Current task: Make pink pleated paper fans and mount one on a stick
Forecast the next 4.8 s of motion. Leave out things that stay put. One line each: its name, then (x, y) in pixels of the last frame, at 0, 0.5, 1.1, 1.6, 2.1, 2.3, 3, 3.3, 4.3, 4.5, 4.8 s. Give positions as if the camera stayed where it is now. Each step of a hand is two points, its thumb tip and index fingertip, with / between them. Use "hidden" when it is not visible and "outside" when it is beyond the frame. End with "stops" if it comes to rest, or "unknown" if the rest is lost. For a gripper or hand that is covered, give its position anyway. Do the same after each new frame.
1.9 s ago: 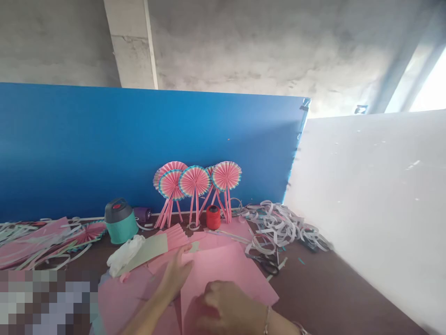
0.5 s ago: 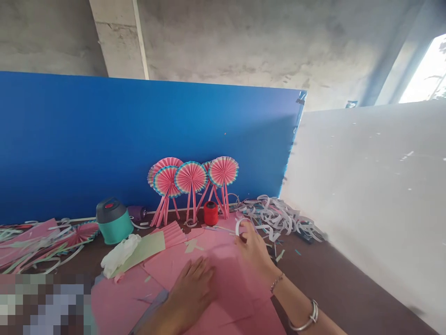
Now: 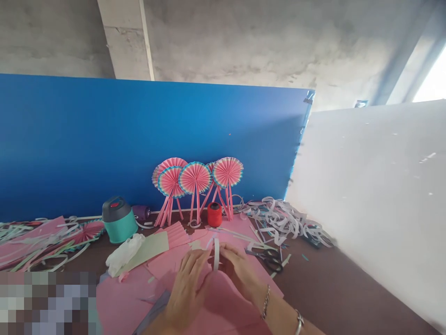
white tape roll: (215, 254) (210, 270) (208, 270) (212, 262) (212, 263) (211, 263) (216, 255) (213, 259) (217, 255) (218, 254) (237, 237)
pink paper sheet: (211, 294) (211, 294) (211, 294) (211, 294) (211, 294) (211, 294) (211, 294) (211, 294) (211, 294) (206, 300) (196, 257)
left hand: (207, 272)/(211, 252) (201, 260)/(205, 256) (195, 259)/(200, 257) (168, 239)/(166, 229) (204, 271)/(211, 259) (204, 268)/(209, 264) (188, 252)/(191, 258) (204, 262)/(203, 270) (186, 272)/(192, 251) (188, 273)/(193, 251) (173, 246)/(173, 235)
right hand: (219, 250)/(215, 254) (211, 277)/(209, 273) (210, 277)/(210, 276) (217, 264)/(216, 266) (219, 255)/(210, 259) (217, 264)/(210, 263) (208, 272)/(207, 254) (206, 275)/(203, 260) (215, 271)/(212, 263) (214, 269)/(212, 262) (228, 252)/(229, 233)

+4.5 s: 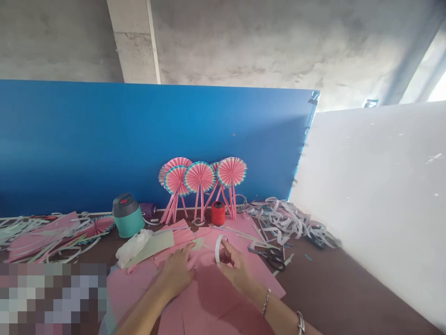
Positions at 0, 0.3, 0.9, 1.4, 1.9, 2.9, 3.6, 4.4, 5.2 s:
white tape roll: (221, 250) (239, 234) (245, 235) (244, 236) (231, 232) (222, 248) (231, 238) (248, 249) (249, 248)
pink paper sheet: (210, 287) (201, 249) (190, 237) (212, 283) (215, 283) (220, 295) stops
white tape strip: hidden hidden hidden hidden hidden hidden (207, 245) (216, 258) (216, 257)
left hand: (192, 268)/(197, 247) (178, 242)/(178, 231) (165, 235)/(163, 229) (191, 252)/(195, 242) (199, 260)/(208, 245) (209, 260)/(212, 253) (189, 241)/(188, 248) unknown
right hand: (218, 264)/(216, 257) (230, 248)/(232, 231) (238, 250)/(234, 242) (237, 251)/(232, 244) (232, 252)/(227, 253) (216, 260)/(218, 267) (234, 248)/(233, 255) (251, 256)/(243, 259) (253, 255)/(244, 256)

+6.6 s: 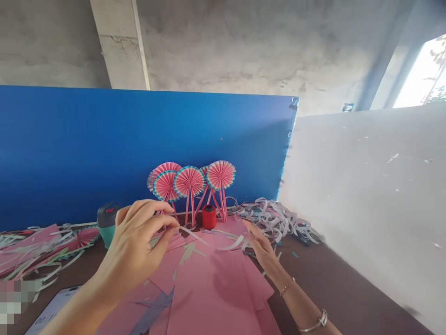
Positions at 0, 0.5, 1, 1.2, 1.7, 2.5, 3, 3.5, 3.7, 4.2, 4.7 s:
white tape roll: (249, 238) (264, 236) stops
white tape strip: (210, 245) (208, 238) (207, 260) (208, 264) stops
left hand: (174, 224)/(176, 228) (182, 216)/(181, 223) (177, 257)/(177, 263) (177, 264)/(177, 269) (175, 268)/(175, 259) (173, 271)/(176, 262) (174, 270)/(176, 263) (175, 270)/(177, 263) stops
right hand: (248, 234)/(242, 221) (236, 256)/(230, 260) (237, 261)/(236, 260) (239, 262)/(237, 264) (241, 264)/(236, 257) (241, 264)/(236, 257) (242, 267)/(235, 257) (242, 267)/(235, 256) (243, 268)/(235, 256) (244, 269)/(236, 257) (247, 265)/(240, 254)

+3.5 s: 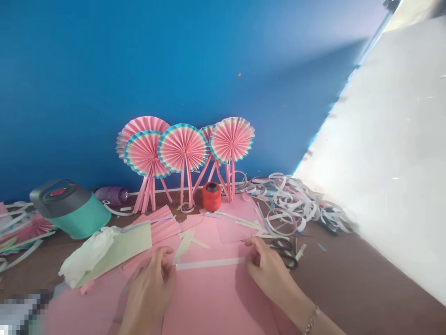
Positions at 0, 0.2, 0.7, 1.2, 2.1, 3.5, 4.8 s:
pink paper sheet: (214, 301) (214, 301) (214, 301) (214, 301) (214, 301) (219, 288) (225, 301)
white tape strip: (210, 263) (210, 263) (211, 263) (212, 262) (217, 257) (208, 252) (242, 257)
left hand: (167, 267)/(170, 257) (167, 267)/(171, 256) (167, 266)/(172, 256) (165, 267)/(173, 260) (185, 272)/(186, 248) (172, 259)/(175, 250) (197, 277)/(193, 278)
right hand: (254, 262)/(244, 247) (255, 263)/(244, 247) (255, 263)/(244, 247) (260, 258)/(250, 244) (245, 260)/(242, 263) (241, 247)/(244, 250) (204, 270)/(196, 276)

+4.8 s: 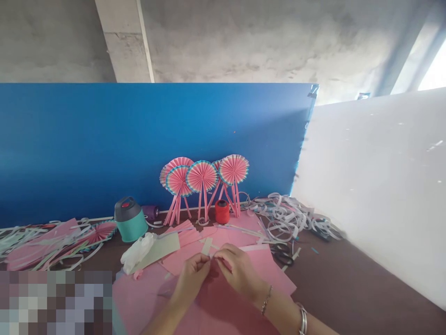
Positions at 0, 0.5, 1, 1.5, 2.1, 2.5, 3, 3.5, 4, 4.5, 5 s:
pink paper sheet: (237, 287) (236, 290) (237, 291) (237, 292) (237, 293) (237, 293) (238, 294) (237, 294) (238, 296) (239, 299) (239, 300)
left hand: (216, 260)/(213, 267) (214, 267)/(216, 271) stops
right hand: (220, 259)/(215, 263) (218, 263)/(217, 272) (219, 264)/(218, 272) (219, 264)/(219, 273) (218, 264)/(218, 273) (219, 263)/(218, 273) (218, 262)/(217, 272) (218, 263)/(217, 272) (219, 263)/(219, 274) (219, 262)/(217, 271) (219, 262)/(215, 269)

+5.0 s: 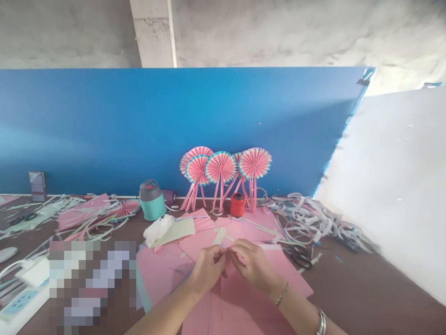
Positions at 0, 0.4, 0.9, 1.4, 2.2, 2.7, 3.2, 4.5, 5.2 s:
pink paper sheet: (250, 290) (253, 287) (254, 278) (252, 277) (254, 283) stops
thin pale blue paper strip: (260, 226) (260, 226) (260, 226) (260, 226) (260, 226) (260, 226) (260, 226) (259, 225) (233, 245)
left hand: (225, 256)/(230, 261) (227, 256)/(231, 262) (225, 248)/(225, 256) (215, 244)/(212, 253) (210, 253)/(213, 239) (211, 254)/(212, 238) (211, 256)/(216, 245) (209, 248)/(214, 236) (219, 247)/(224, 253)
right hand: (233, 252)/(229, 258) (234, 253)/(229, 259) (243, 239)/(241, 243) (355, 229)/(349, 229) (282, 232)/(277, 234) (282, 237)/(277, 238) (273, 231)/(265, 226) (276, 222)/(271, 224) (252, 240)/(250, 243)

